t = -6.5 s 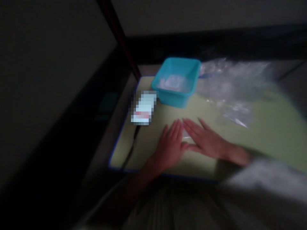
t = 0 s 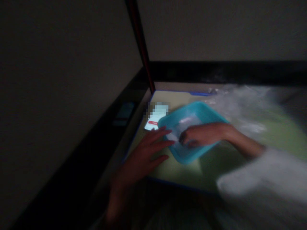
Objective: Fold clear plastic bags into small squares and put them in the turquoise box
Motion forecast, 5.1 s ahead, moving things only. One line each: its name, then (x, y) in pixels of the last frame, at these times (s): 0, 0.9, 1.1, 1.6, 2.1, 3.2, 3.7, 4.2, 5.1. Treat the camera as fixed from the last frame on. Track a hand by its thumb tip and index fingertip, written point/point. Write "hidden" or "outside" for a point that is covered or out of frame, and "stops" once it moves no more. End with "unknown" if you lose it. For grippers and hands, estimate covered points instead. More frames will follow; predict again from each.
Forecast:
turquoise plastic box: (192, 132) (190, 123) (188, 117) (187, 97) stops
small folded clear plastic bag: (182, 134) (186, 97) stops
large clear plastic bag: hidden hidden hidden (221, 124) (220, 149) (205, 150) (206, 148) (205, 149) (200, 148)
left hand: (166, 156)/(175, 144) (178, 143)/(180, 142) (179, 137)/(181, 135) (186, 110)/(187, 106) (195, 142)/(195, 136) (180, 149)/(180, 128) (185, 130)/(184, 120) (193, 128)/(188, 131) (198, 150)/(204, 141)
right hand: (188, 146)/(184, 149) (231, 122)/(218, 116) (228, 133)/(221, 118) (220, 134)/(215, 128) (237, 136)/(227, 143) (225, 131)/(214, 126) (219, 139)/(210, 123) (233, 117)/(211, 125) (210, 135)/(207, 126)

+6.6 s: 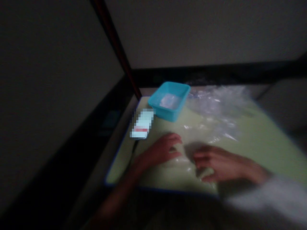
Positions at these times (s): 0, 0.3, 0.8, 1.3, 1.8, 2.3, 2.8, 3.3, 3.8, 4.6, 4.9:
large clear plastic bag: (187, 153) (187, 153) (187, 142) (186, 143) (188, 143) (187, 145) (186, 144) (188, 145) stops
left hand: (180, 155)/(183, 145) (175, 180)/(178, 157) (173, 156)/(176, 140) (196, 185)/(199, 156) (194, 192)/(200, 161) (187, 150)/(192, 137) (183, 137)/(186, 123) (183, 136)/(187, 125) (183, 137)/(187, 121) (188, 144)/(189, 129) (187, 143)/(189, 128)
right hand: (203, 181)/(199, 173) (203, 170)/(203, 174) (210, 130)/(207, 131) (205, 137)/(202, 138) (207, 126)/(205, 128) (207, 129)/(205, 131) (199, 142)/(194, 142) (196, 133)/(194, 124) (203, 130)/(200, 131) (197, 152)/(193, 131) (202, 148)/(196, 128)

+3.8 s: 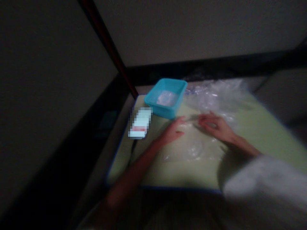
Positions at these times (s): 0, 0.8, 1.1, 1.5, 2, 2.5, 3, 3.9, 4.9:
large clear plastic bag: (188, 141) (188, 141) (188, 141) (189, 142) (189, 154) (185, 155) (188, 156) (189, 150) (190, 153)
left hand: (182, 134)/(185, 117) (187, 141)/(188, 126) (186, 139)/(187, 125) (175, 146)/(182, 141) (178, 166)/(186, 158) (183, 178)/(186, 165) (177, 150)/(175, 134) (210, 196)/(220, 171) (176, 156)/(181, 154)
right hand: (202, 126)/(198, 127) (196, 148)/(192, 127) (201, 144)/(194, 124) (203, 131)/(194, 125) (199, 133)/(189, 127) (205, 133)/(198, 131) (193, 141)/(188, 129) (198, 134)/(192, 124) (219, 184)/(219, 190)

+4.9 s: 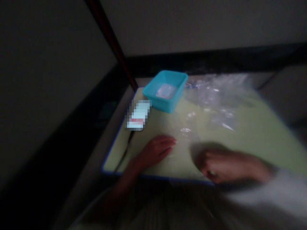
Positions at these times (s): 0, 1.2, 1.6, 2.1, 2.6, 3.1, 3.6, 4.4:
large clear plastic bag: (186, 147) (185, 146) (185, 145) (183, 130) (182, 130) (182, 131) stops
left hand: (171, 149)/(177, 147) (174, 162)/(181, 156) (176, 163)/(183, 162) (173, 133)/(179, 139) (166, 136)/(160, 124) (170, 143)/(161, 124) (169, 142)/(160, 123) (164, 148)/(156, 126)
right hand: (212, 178)/(211, 183) (202, 154)/(190, 145) (204, 154)/(192, 151) (196, 136)/(197, 142) (197, 131)/(197, 124) (199, 131)/(199, 126) (199, 132)/(201, 124) (201, 139)/(202, 125)

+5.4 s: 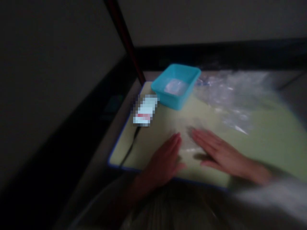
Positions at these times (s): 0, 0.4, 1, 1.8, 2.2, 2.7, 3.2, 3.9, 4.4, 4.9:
large clear plastic bag: (189, 135) (188, 134) (189, 134) (195, 150) (184, 145) (188, 149) (187, 147) stops
left hand: (182, 164)/(183, 140) (184, 169)/(184, 142) (179, 159)/(180, 139) (171, 148)/(175, 150) (174, 123)/(172, 129) (172, 140)/(176, 135) (176, 154)/(183, 150) (193, 172)/(198, 160) (192, 170)/(195, 161) (191, 168)/(195, 160)
right hand: (200, 162)/(193, 138) (200, 169)/(194, 140) (213, 148)/(210, 150) (223, 149)/(222, 152) (204, 140)/(209, 142) (213, 155)/(223, 162) (215, 153)/(213, 155) (223, 156)/(208, 154) (223, 156)/(211, 153) (226, 160)/(214, 157)

